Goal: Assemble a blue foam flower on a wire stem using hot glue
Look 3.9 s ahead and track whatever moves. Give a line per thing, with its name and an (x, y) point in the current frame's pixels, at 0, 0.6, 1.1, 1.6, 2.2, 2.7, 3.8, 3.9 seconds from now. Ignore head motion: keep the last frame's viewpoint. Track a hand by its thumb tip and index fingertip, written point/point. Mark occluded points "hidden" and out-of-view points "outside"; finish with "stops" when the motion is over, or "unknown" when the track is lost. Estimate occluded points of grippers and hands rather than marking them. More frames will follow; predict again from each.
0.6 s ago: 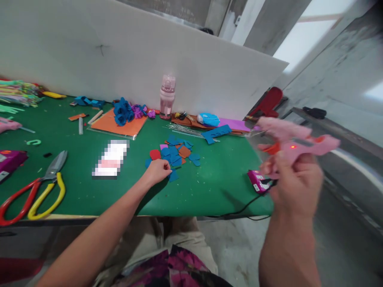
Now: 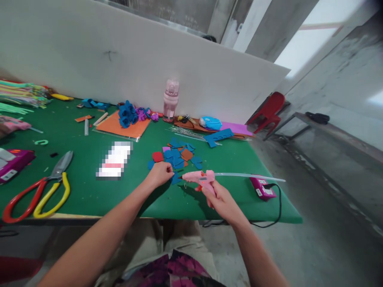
pink hot glue gun: (202, 179) (195, 181) stops
right hand: (203, 188)/(199, 179) (197, 190)/(191, 180) (197, 190)/(190, 180) (196, 190)/(190, 179) (196, 190)/(190, 182) (197, 190)/(191, 182) (197, 190)/(192, 184) (196, 190)/(192, 186)

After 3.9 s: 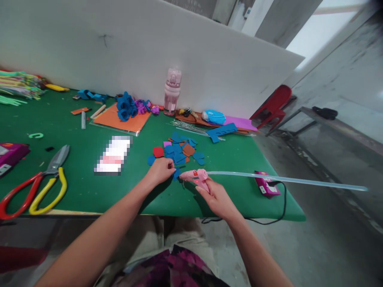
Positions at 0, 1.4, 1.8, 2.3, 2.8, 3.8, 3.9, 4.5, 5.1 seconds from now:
pink hot glue gun: (197, 177) (198, 176) (200, 176) (201, 175) (201, 175) (198, 177) (197, 177) (199, 176) (206, 173)
right hand: (198, 187)/(194, 182) (199, 185)/(195, 177) (201, 184)/(197, 174) (201, 183)/(198, 173) (202, 183)/(197, 176) (198, 187)/(195, 178) (197, 187)/(194, 180) (199, 186)/(197, 179) (205, 182)/(203, 179)

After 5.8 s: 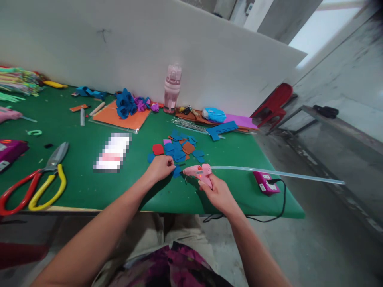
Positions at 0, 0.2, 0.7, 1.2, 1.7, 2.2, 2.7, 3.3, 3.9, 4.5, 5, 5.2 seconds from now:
pink hot glue gun: (201, 172) (201, 172) (209, 170) (227, 166) (228, 164) (229, 168) stops
blue foam petal: (177, 171) (177, 171) (177, 171) (177, 171) (190, 148) (179, 141) (179, 145) (195, 140) stops
thin wire stem: hidden hidden hidden hidden hidden (181, 137) (178, 147) (187, 144) (189, 149) stops
left hand: (174, 166)/(172, 169) (174, 166)/(172, 169) (175, 166)/(172, 169) (176, 164)/(173, 167) (190, 146)/(185, 149) (177, 143)/(174, 143) (178, 149)/(177, 149) (185, 144)/(182, 147) (189, 149)/(184, 151) stops
right hand: (201, 182)/(199, 176) (201, 182)/(198, 175) (208, 180)/(205, 179) (226, 170)/(221, 171) (228, 168)/(230, 173) (189, 132)/(179, 139) (180, 150)/(179, 152) (198, 140)/(198, 144) (196, 140)/(198, 147) stops

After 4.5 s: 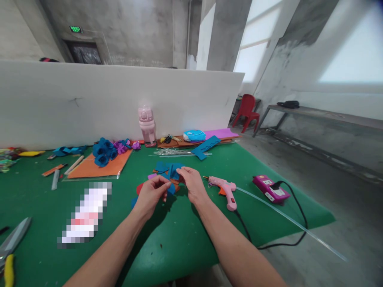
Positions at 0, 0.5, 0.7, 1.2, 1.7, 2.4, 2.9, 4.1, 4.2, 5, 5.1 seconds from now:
blue foam petal: (175, 171) (175, 171) (175, 172) (174, 172) (172, 172) (171, 172) (170, 171) (168, 172) stops
left hand: (172, 183)/(169, 186) (172, 183)/(170, 186) (173, 183)/(170, 186) (173, 184)/(170, 186) (172, 183)/(169, 186) (171, 182)/(166, 184) (164, 177)/(163, 179) (165, 179)/(166, 176) (166, 179)/(167, 178) (166, 179)/(164, 180) (164, 178)/(162, 179)
right hand: (177, 170)/(182, 176) (177, 170)/(182, 177) (176, 170)/(181, 177) (175, 171)/(181, 177) (172, 171)/(177, 178) (168, 181)/(165, 175) (169, 179)/(169, 170) (166, 181)/(168, 171) (167, 180)/(169, 170) (165, 183)/(167, 173) (164, 184)/(167, 174)

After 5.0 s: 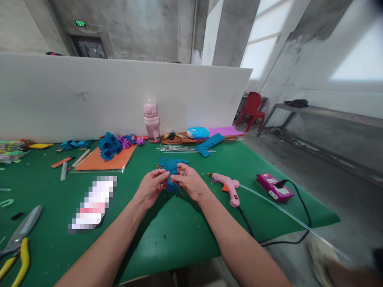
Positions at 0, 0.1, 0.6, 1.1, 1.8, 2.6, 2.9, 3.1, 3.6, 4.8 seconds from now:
right hand: (170, 177)/(172, 168) (169, 177)/(171, 168) (168, 176)/(170, 173) (169, 174)/(170, 172) (169, 175)/(169, 172) (168, 176)/(168, 175) (170, 172)/(170, 174) (169, 172)/(170, 174) (168, 174)/(170, 177) (168, 175)/(169, 179)

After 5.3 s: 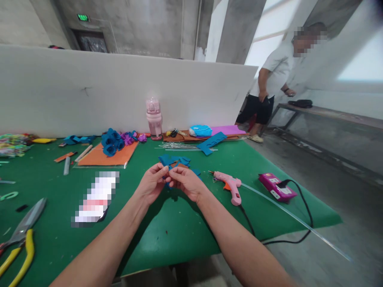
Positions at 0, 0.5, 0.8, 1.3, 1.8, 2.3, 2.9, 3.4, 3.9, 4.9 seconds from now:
left hand: (169, 168)/(165, 172) (167, 167)/(166, 170) (169, 167)/(167, 172) (170, 169)/(168, 172) (169, 167)/(164, 171) (168, 167)/(165, 168) (168, 166)/(171, 166) (168, 168)/(167, 171) (170, 168)/(170, 165) (162, 163)/(162, 162)

